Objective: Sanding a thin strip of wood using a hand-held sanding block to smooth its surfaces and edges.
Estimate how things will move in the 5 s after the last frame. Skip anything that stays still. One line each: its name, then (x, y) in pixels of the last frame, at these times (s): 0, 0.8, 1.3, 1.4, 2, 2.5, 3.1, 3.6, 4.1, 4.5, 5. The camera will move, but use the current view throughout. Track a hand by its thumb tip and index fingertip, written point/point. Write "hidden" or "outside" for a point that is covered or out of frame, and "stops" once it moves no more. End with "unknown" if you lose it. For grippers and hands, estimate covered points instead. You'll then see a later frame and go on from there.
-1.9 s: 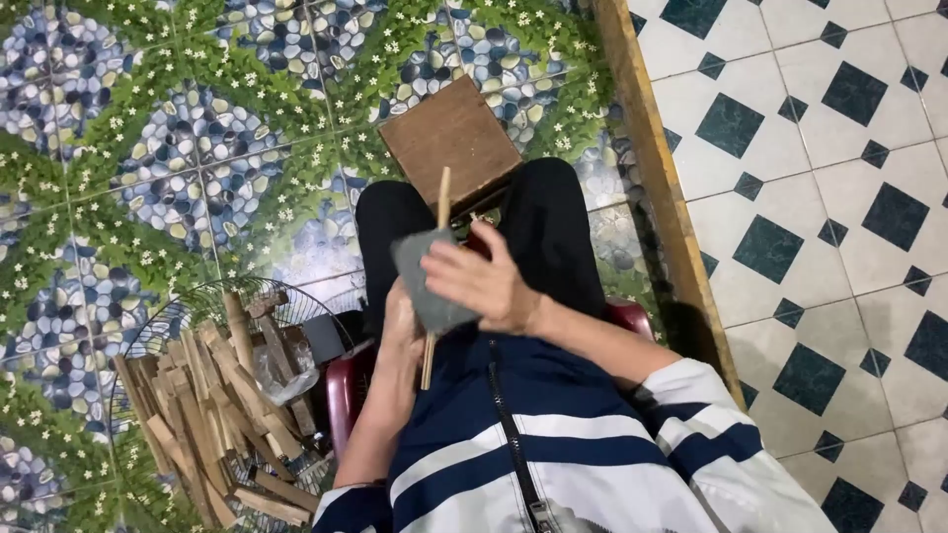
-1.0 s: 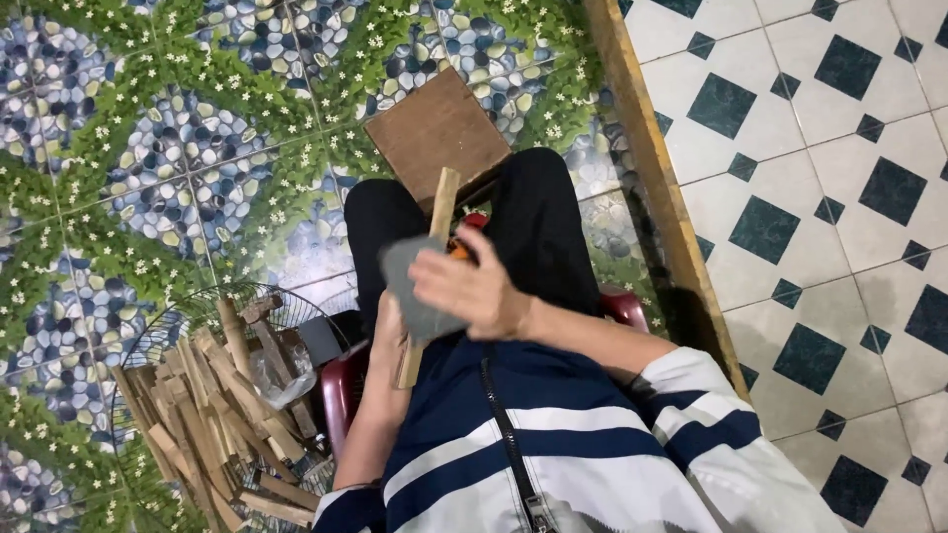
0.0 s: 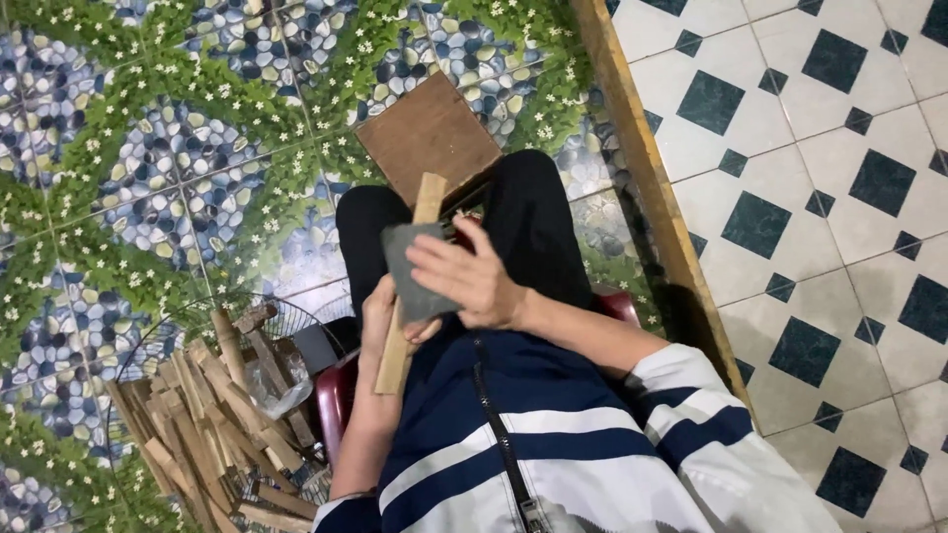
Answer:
thin light wooden strip: (410, 284) (425, 280) (426, 279) (408, 287) (391, 286) (392, 286) (406, 285) (414, 292) (411, 296) (421, 302) (420, 303)
gray sandpaper pad: (424, 272) (458, 206) (455, 202) (437, 236) (417, 270) (419, 269) (425, 252) (501, 174) (476, 211) (429, 260) (434, 251)
left hand: (401, 273)/(429, 282) (413, 271)/(449, 255) (414, 270)/(449, 264) (398, 269)/(427, 266) (378, 271)/(414, 260) (379, 269)/(412, 256) (393, 268)/(422, 266) (409, 275)/(428, 252) (408, 270)/(424, 272) (410, 270)/(420, 243) (407, 266)/(421, 237)
right hand: (470, 322)/(410, 275) (477, 267)/(446, 205) (482, 262)/(444, 201) (482, 295)/(423, 236) (471, 322)/(405, 266) (470, 316)/(408, 268) (474, 308)/(415, 249) (502, 182)/(486, 155) (474, 214)/(452, 212) (472, 321)/(414, 270) (470, 309)/(419, 259)

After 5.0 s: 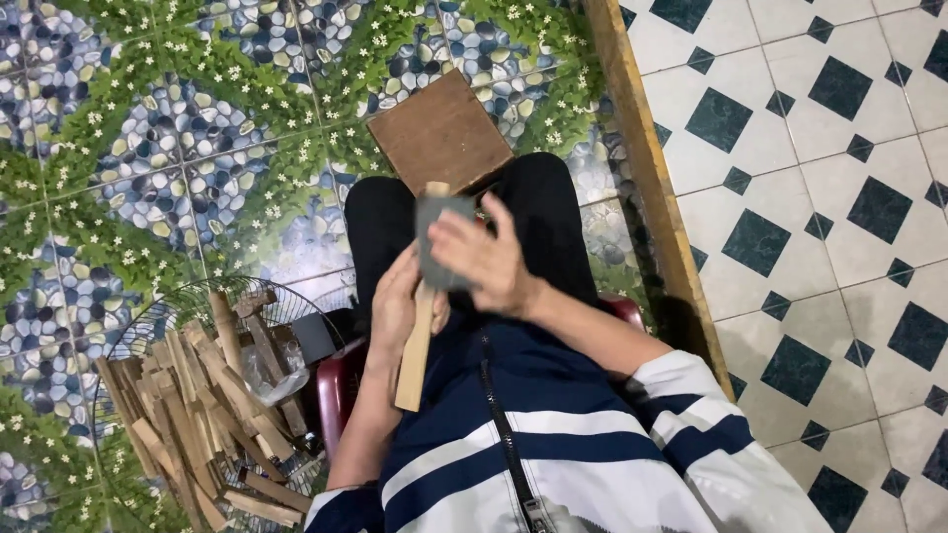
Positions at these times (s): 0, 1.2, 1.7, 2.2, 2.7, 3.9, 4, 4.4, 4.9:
thin light wooden strip: (425, 296) (434, 296) (432, 299) (434, 298) (432, 296) (427, 295) (426, 292) (442, 268) (443, 228)
gray sandpaper pad: (447, 243) (462, 226) (462, 230) (462, 228) (461, 221) (438, 257) (437, 242) (468, 216) (439, 247)
left hand: (416, 258)/(431, 230) (429, 262)/(442, 232) (444, 276)/(439, 230) (449, 281)/(443, 234) (449, 282)/(444, 239) (446, 296)/(441, 253) (448, 296)/(442, 254) (448, 293)/(452, 235) (436, 295)/(438, 253)
right hand: (479, 303)/(431, 251) (471, 271)/(444, 231) (462, 275)/(443, 235) (459, 276)/(443, 234) (458, 255)/(442, 226) (468, 310)/(425, 266) (476, 293)/(425, 248) (495, 272)/(450, 214) (438, 291)/(418, 269)

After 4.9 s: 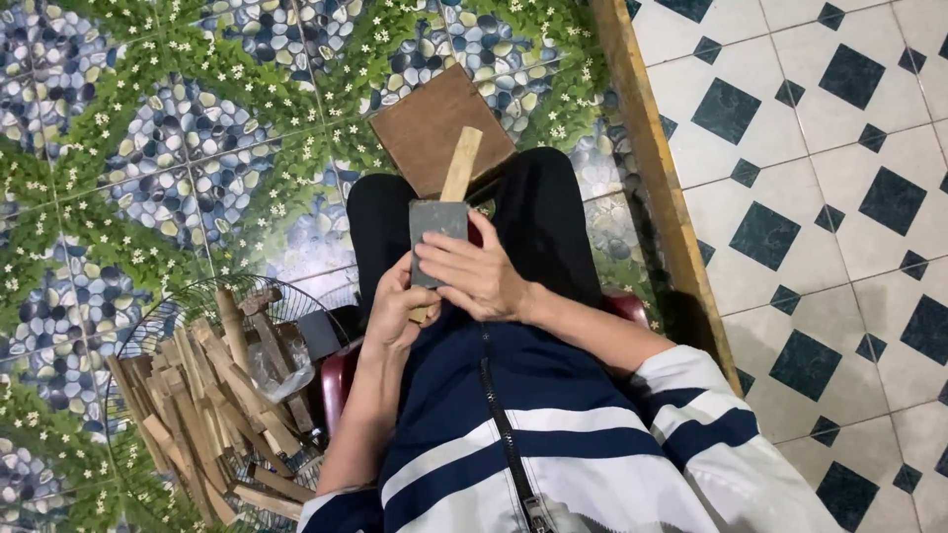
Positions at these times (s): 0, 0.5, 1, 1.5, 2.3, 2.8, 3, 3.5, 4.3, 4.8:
gray sandpaper pad: (440, 244) (433, 247) (433, 243) (436, 236) (458, 220) (462, 215) (447, 226) (454, 220) (461, 213) (483, 182)
left hand: (438, 292)/(440, 250) (444, 292)/(440, 268) (435, 289)/(428, 246) (430, 285)/(427, 240) (434, 273)/(442, 236) (443, 287)/(444, 242) (439, 287)/(439, 243) (440, 290)/(439, 244) (444, 290)/(444, 252) (450, 295)/(447, 249)
right hand: (439, 288)/(419, 266) (437, 292)/(419, 269) (440, 286)/(421, 265) (446, 279)/(426, 256) (457, 266)/(441, 238) (459, 260)/(445, 231) (448, 268)/(432, 243) (456, 262)/(438, 235) (457, 261)/(442, 231) (471, 225)/(467, 195)

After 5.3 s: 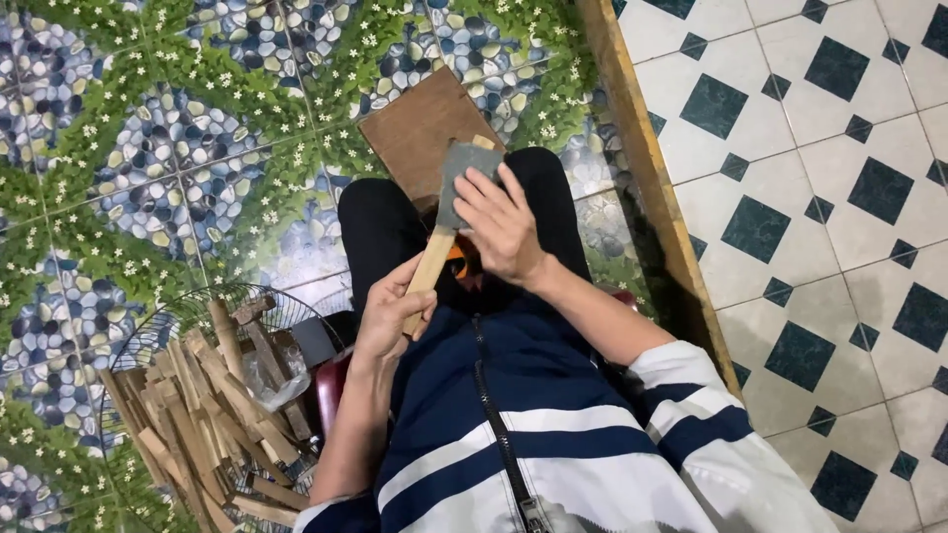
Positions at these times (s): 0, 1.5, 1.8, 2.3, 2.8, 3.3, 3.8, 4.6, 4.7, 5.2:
thin light wooden strip: (443, 235) (433, 230) (435, 239) (434, 245) (428, 243) (431, 248) (433, 250) (424, 243) (431, 245) (438, 250)
gray sandpaper pad: (470, 187) (440, 262) (434, 277) (447, 202) (445, 235) (437, 256) (445, 238) (443, 242) (435, 278) (457, 201)
left hand: (436, 295)/(432, 251) (441, 291)/(440, 260) (437, 295)/(439, 274) (442, 304)/(441, 263) (436, 294)/(436, 263) (433, 293)/(435, 265) (436, 294)/(438, 271) (434, 299)/(434, 268) (430, 301)/(433, 272) (441, 305)/(443, 263)
right hand: (458, 230)/(453, 200) (463, 306)/(420, 267) (473, 314)/(415, 281) (455, 235)/(435, 202) (455, 272)/(422, 240) (460, 298)/(421, 254) (457, 279)/(427, 239) (477, 290)/(421, 246) (470, 323)/(416, 287) (459, 245)/(434, 207)

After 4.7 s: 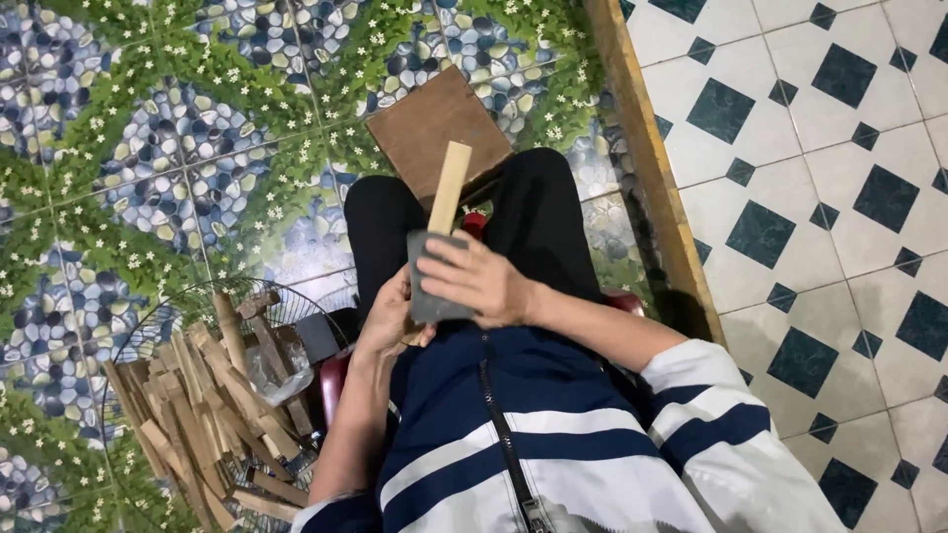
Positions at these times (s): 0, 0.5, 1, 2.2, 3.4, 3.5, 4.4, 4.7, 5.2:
thin light wooden strip: (436, 243) (443, 248) (433, 240) (463, 237) (463, 241) (466, 240) (452, 247) stops
gray sandpaper pad: (440, 275) (463, 199) (455, 240) (498, 170) (491, 184) (508, 166) (464, 233) (488, 193) (502, 165)
left hand: (434, 300)/(437, 270) (445, 303)/(447, 262) (411, 265)/(439, 252) (434, 278)/(455, 268) (433, 279)/(453, 262) (436, 280)/(456, 263) (453, 301)/(453, 277) (453, 307)/(449, 263) (449, 302)/(447, 263)
right hand: (474, 321)/(421, 284) (465, 243)/(441, 205) (474, 290)/(435, 245) (495, 202)/(483, 170) (485, 227)/(471, 187) (495, 202)/(485, 164) (480, 285)/(441, 240) (477, 236)/(465, 198) (499, 207)/(478, 172)

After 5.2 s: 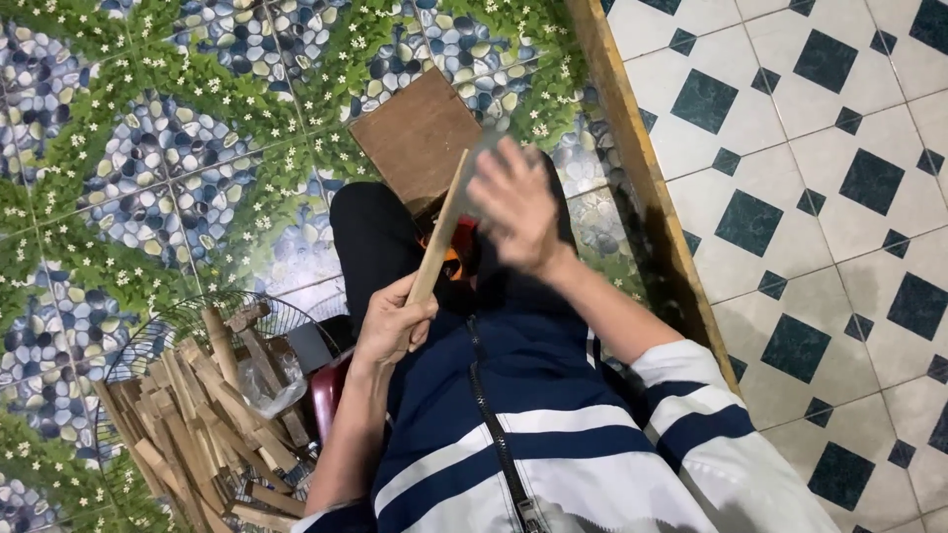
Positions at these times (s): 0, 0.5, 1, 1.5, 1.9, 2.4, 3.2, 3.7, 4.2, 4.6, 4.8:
gray sandpaper pad: (481, 166) (430, 265) (481, 169) (431, 288) (434, 265) (479, 177) (427, 277) (473, 184) (462, 216) (424, 281) (444, 237)
left hand: (437, 306)/(434, 266) (435, 312)/(430, 293) (439, 313)/(439, 272) (395, 279)/(412, 256) (399, 278)/(416, 254) (419, 288)/(428, 258) (406, 279)/(418, 262) (421, 287)/(431, 258) (412, 285)/(429, 257) (412, 289)/(427, 283) (417, 285)/(433, 267)
right hand: (481, 209)/(457, 174) (460, 313)/(410, 274) (471, 209)/(461, 171) (466, 335)/(408, 295) (462, 314)/(413, 273) (471, 220)/(460, 180) (457, 323)/(407, 286) (467, 227)/(453, 186) (483, 268)/(445, 220) (461, 327)/(404, 287) (459, 287)/(422, 243)

